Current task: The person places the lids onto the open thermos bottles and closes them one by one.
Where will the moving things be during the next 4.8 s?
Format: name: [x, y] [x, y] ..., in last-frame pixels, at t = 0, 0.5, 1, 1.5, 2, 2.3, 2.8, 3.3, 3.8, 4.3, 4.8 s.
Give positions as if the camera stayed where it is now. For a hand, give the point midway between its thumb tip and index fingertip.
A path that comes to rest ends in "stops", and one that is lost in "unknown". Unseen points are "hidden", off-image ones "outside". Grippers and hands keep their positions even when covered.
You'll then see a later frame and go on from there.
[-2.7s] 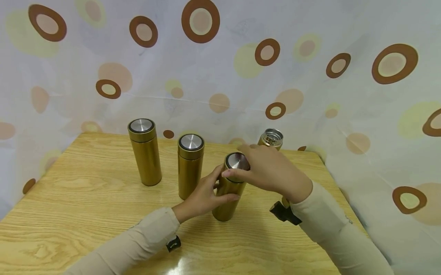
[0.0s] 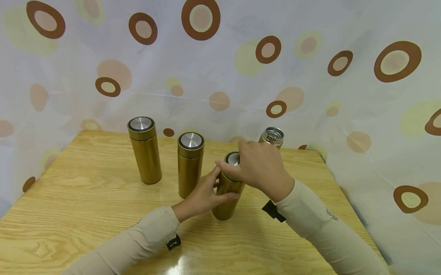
right hand: [237, 161] [236, 161] [235, 167] [239, 165] [237, 167] [236, 167] [238, 165] [237, 165] [237, 165] [234, 172] [238, 167]

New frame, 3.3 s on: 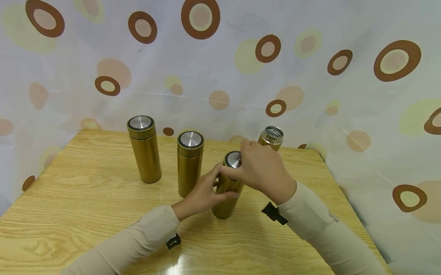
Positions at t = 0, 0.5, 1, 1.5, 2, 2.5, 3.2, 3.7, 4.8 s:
right hand: [237, 164] [237, 164] [233, 171] [237, 166] [235, 167] [232, 166] [233, 166] [233, 166] [305, 152]

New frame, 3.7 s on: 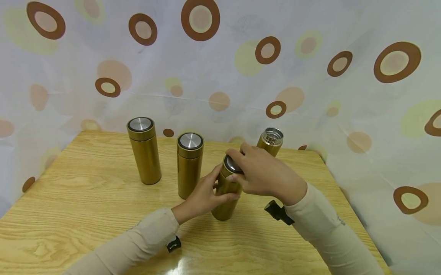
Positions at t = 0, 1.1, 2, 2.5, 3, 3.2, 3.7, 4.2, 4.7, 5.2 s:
gold thermos lid with silver top: [292, 199] [292, 199] [294, 199] [309, 199] [314, 199] [313, 198] [311, 198] [309, 201] stops
left hand: [241, 176] [237, 172] [266, 182] [293, 172] [284, 158] [277, 155] [272, 151] [269, 149] stops
right hand: [233, 167] [305, 154] [293, 199] [306, 197] [312, 197] [311, 196] [309, 196] [307, 198] stops

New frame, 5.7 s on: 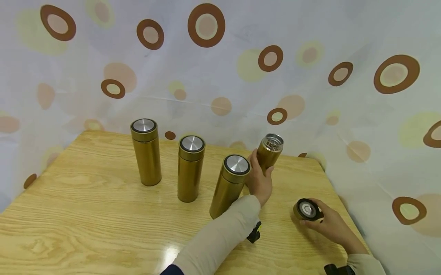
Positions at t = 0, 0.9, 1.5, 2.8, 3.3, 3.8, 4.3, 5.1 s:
gold thermos lid with silver top: [307, 210] [312, 195] [313, 165] [275, 138] stops
right hand: [305, 207] [309, 189] [316, 161] [274, 135] stops

